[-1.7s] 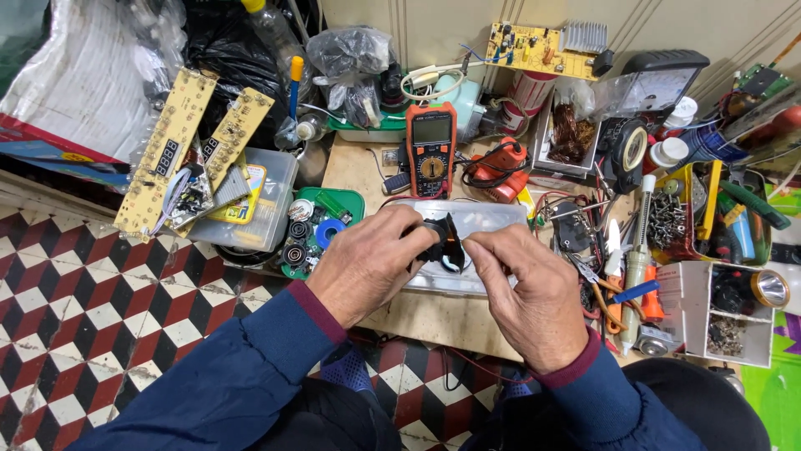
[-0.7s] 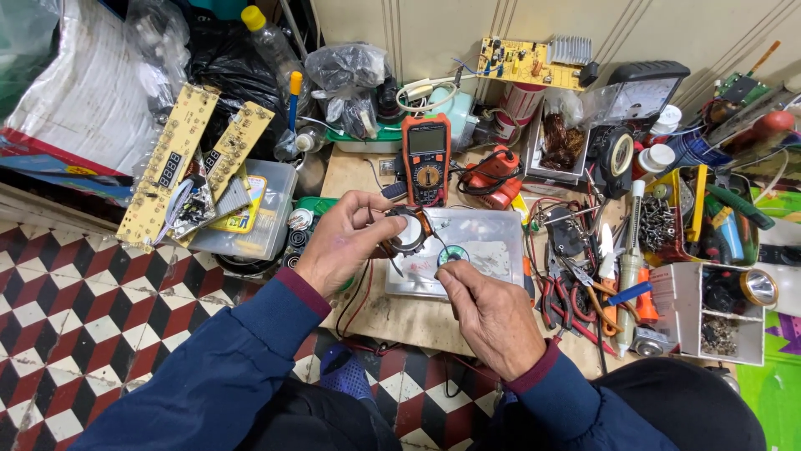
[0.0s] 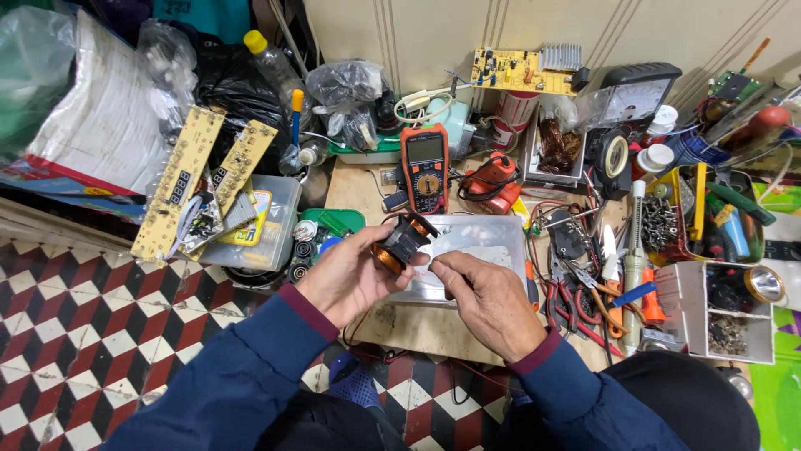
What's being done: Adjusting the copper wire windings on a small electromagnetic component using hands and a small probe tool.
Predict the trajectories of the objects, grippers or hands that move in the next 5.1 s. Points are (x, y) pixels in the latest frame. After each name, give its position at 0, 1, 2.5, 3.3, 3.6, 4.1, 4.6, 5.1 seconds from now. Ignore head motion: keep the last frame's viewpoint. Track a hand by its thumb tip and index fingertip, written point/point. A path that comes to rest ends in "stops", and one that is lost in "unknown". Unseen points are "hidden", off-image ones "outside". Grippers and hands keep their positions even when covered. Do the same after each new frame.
black stator with copper wire windings: (403, 243) (388, 268) (406, 279) (408, 280) (410, 281) (413, 285) stops
left hand: (396, 228)/(415, 238) (379, 262)/(403, 263) (404, 262)/(408, 262) (408, 262)/(409, 264) (407, 261)/(415, 265) (408, 266)/(422, 269) (409, 267)/(429, 267) (409, 263)/(431, 268)
right hand: (440, 262)/(428, 274) (465, 250)/(448, 265) (469, 274)/(465, 257) (441, 272)/(435, 256) (434, 283)/(427, 256) (436, 268)/(426, 255) (439, 264)/(430, 258) (441, 264)/(435, 257)

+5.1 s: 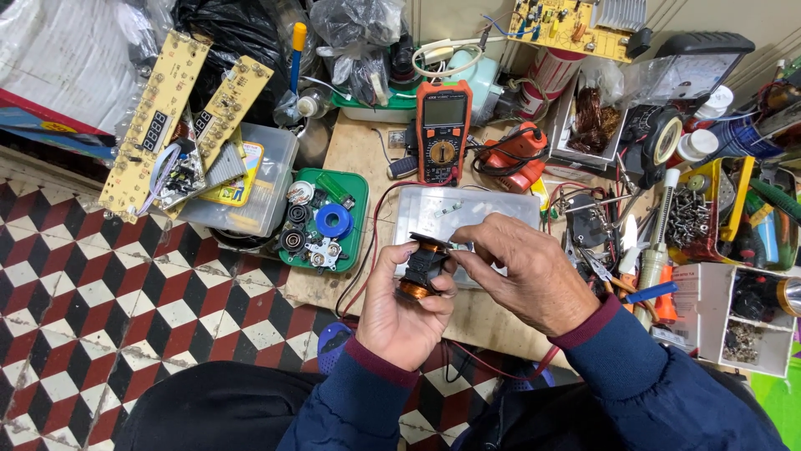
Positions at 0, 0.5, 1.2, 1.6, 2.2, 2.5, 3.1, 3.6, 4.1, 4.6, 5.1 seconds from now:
black stator with copper wire windings: (423, 266) (419, 265) (419, 266) (418, 265) (418, 270) (421, 275) (452, 310) (467, 303) (429, 270) (411, 264) (410, 272)
left hand: (418, 243)/(442, 250) (413, 242)/(438, 252) (411, 243)/(440, 250) (403, 243)/(441, 252) (395, 247)/(447, 256) (397, 253)/(455, 266) (442, 277)/(494, 296) (477, 296)/(470, 278) (454, 275)/(429, 247) (394, 250)/(415, 241) (388, 255)/(424, 247)
right hand: (457, 249)/(451, 241) (461, 257)/(453, 261) (464, 249)/(459, 257) (465, 251)/(467, 263) (463, 245)/(460, 257) (468, 232)/(466, 244) (459, 219)/(459, 226) (464, 226)/(463, 226) (480, 262)/(477, 256) (465, 258)/(470, 273) (458, 250)/(460, 256)

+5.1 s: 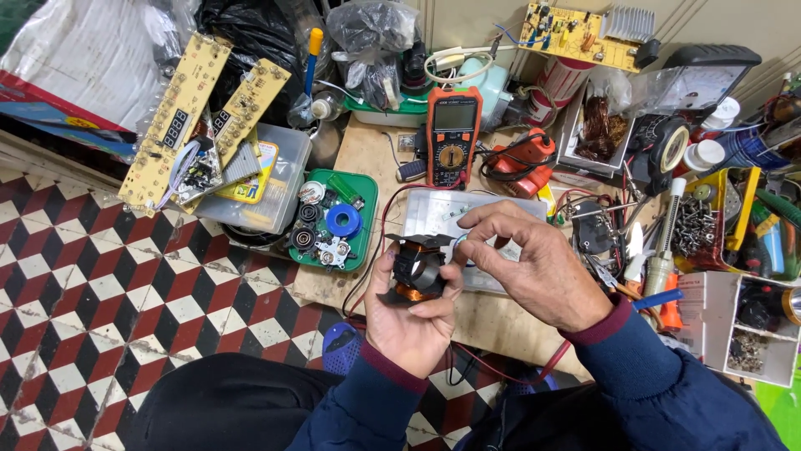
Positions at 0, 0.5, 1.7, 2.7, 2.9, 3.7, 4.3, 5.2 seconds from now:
black stator with copper wire windings: (417, 269) (420, 284) (440, 284) (437, 283) (436, 284) (433, 284) (437, 282) (435, 278)
left hand: (395, 252)/(431, 245) (402, 263)/(445, 248) (435, 261)/(469, 258) (423, 273)/(451, 268) (428, 274)/(445, 272) (425, 253)/(441, 260) (443, 273)/(435, 243) (433, 276)/(429, 238)
right hand: (464, 247)/(467, 253) (453, 257)/(461, 277) (467, 239)/(466, 248) (470, 241)/(472, 253) (472, 243)/(471, 253) (460, 245)/(461, 253) (469, 244)/(468, 252) (471, 246)/(470, 253)

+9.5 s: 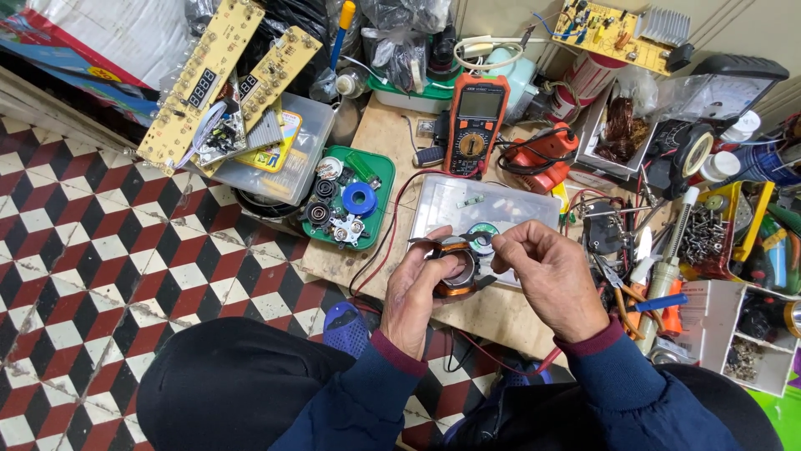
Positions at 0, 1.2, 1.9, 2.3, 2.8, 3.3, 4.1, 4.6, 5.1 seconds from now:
black stator with copper wire windings: (453, 266) (463, 215) (463, 217) (460, 207) (455, 208) (450, 217) (447, 219) (444, 222) (451, 228)
left hand: (453, 258)/(450, 228) (463, 223)/(479, 164) (465, 208)/(472, 174) (469, 181)/(466, 187) (473, 178)/(451, 199) (471, 193)/(452, 204) (465, 195)/(452, 201) (450, 240)/(448, 207) (432, 251)/(444, 224)
right hand: (492, 239)/(491, 250) (480, 190)/(477, 198) (466, 186)/(469, 197) (476, 177)/(474, 189) (476, 181)/(475, 191) (475, 191)/(473, 197) (472, 192)/(472, 201) (475, 190)/(478, 202) (486, 200)/(491, 215)

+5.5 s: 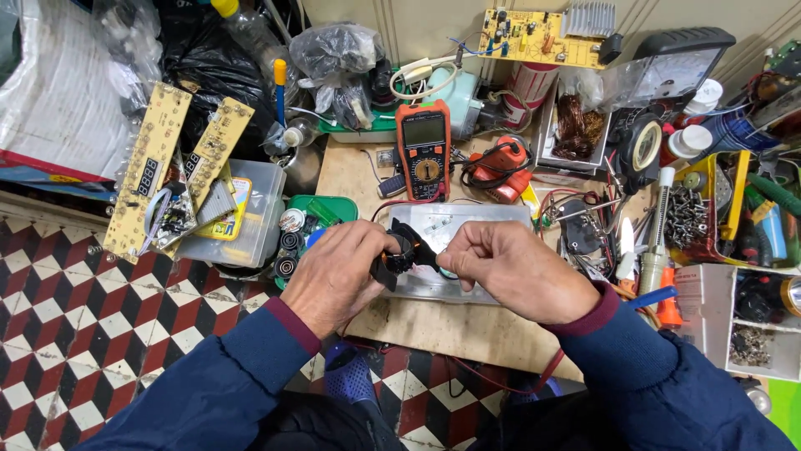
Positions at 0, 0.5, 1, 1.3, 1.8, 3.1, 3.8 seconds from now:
black stator with copper wire windings: (400, 253) (389, 228) (385, 228) (382, 225) (379, 226) (383, 233) (385, 235)
left hand: (383, 277)/(390, 251) (396, 253)/(376, 216) (394, 234)/(373, 215) (391, 239)/(372, 215) (389, 238)/(367, 215) (383, 218)/(375, 228) (379, 211)/(387, 228)
right hand: (442, 258)/(449, 273) (436, 276)/(444, 291) (429, 276)/(439, 290) (425, 283)/(435, 296) (438, 260)/(443, 272) (421, 284)/(428, 298) (424, 279)/(431, 293)

